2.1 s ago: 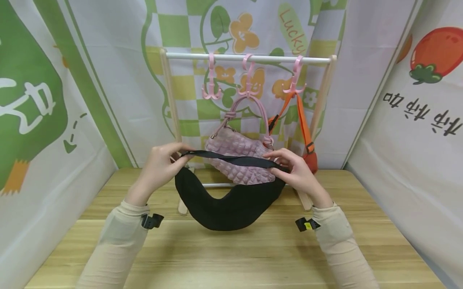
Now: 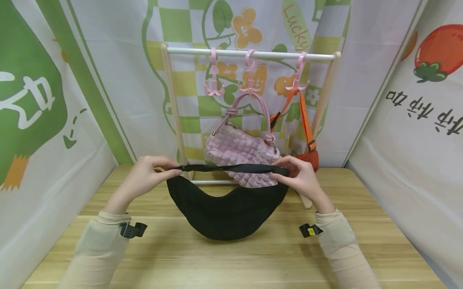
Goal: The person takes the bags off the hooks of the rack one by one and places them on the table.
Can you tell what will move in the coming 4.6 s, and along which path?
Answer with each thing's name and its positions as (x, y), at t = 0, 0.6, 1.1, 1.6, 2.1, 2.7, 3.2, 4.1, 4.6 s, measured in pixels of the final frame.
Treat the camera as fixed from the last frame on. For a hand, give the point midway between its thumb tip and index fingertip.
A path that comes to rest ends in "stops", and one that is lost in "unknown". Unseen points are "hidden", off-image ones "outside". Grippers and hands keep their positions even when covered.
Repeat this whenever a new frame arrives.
black crescent shoulder bag: (226, 217) (221, 223) (215, 228) (211, 232) (206, 236) (203, 238) (202, 240) (201, 245) (201, 248)
left hand: (177, 170) (170, 176) (164, 180) (160, 183) (156, 186) (155, 187) (155, 190) (155, 196) (155, 199)
right hand: (266, 171) (262, 174) (256, 177) (250, 180) (244, 183) (239, 185) (238, 186) (236, 191) (235, 195)

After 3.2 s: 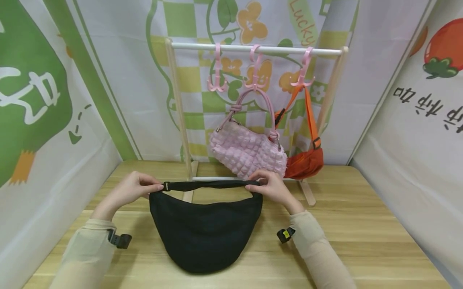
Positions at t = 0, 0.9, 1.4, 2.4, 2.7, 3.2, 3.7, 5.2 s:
black crescent shoulder bag: (205, 236) (205, 241) (204, 244) (197, 251) (196, 251) (194, 252) (194, 253) (196, 256)
left hand: (159, 186) (159, 192) (159, 195) (154, 201) (153, 202) (152, 204) (152, 205) (154, 210)
right hand: (242, 183) (240, 188) (238, 192) (233, 200) stops

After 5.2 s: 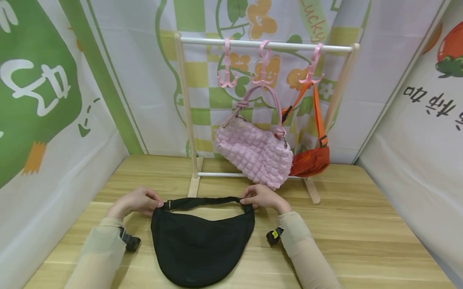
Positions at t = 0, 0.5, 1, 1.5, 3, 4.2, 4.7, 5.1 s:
left hand: (160, 204) (159, 204) (159, 205) (159, 205) (154, 173) (163, 138) (171, 126) (176, 118)
right hand: (235, 199) (235, 199) (236, 200) (236, 200) (241, 184) (258, 156) (265, 143) (271, 132)

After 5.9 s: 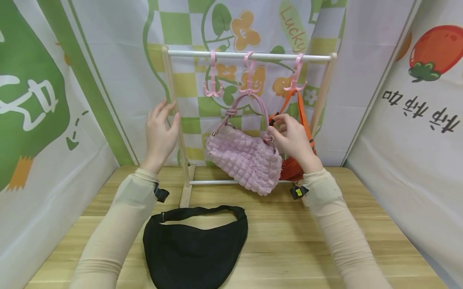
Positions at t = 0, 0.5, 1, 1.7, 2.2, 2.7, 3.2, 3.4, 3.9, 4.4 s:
left hand: (174, 109) (179, 102) (191, 101) (201, 97) (207, 90) (213, 85) (219, 80) unknown
right hand: (264, 124) (265, 121) (264, 118) (263, 113) (263, 113) (262, 112) (263, 111) stops

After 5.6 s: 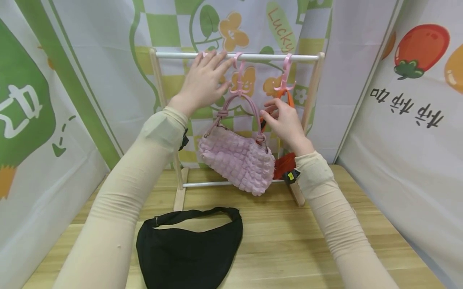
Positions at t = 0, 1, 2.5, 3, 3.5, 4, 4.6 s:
right hand: (256, 110) (254, 111) (247, 118) (247, 118) (248, 117) (248, 114) (248, 108)

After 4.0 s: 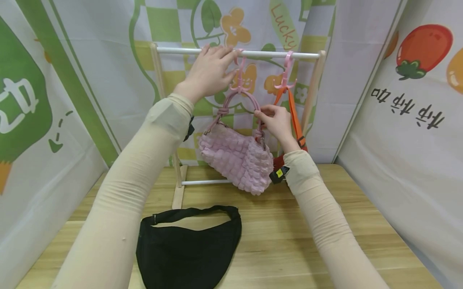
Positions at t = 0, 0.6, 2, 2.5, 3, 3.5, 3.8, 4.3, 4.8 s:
pink quilted handbag: (237, 157) (239, 157) (244, 154) (244, 151) (245, 149) (246, 146) (247, 145) (248, 148) (252, 155)
right hand: (249, 112) (249, 106) (252, 93) (254, 88) (257, 86) (259, 83) (261, 80) (265, 80) (268, 88)

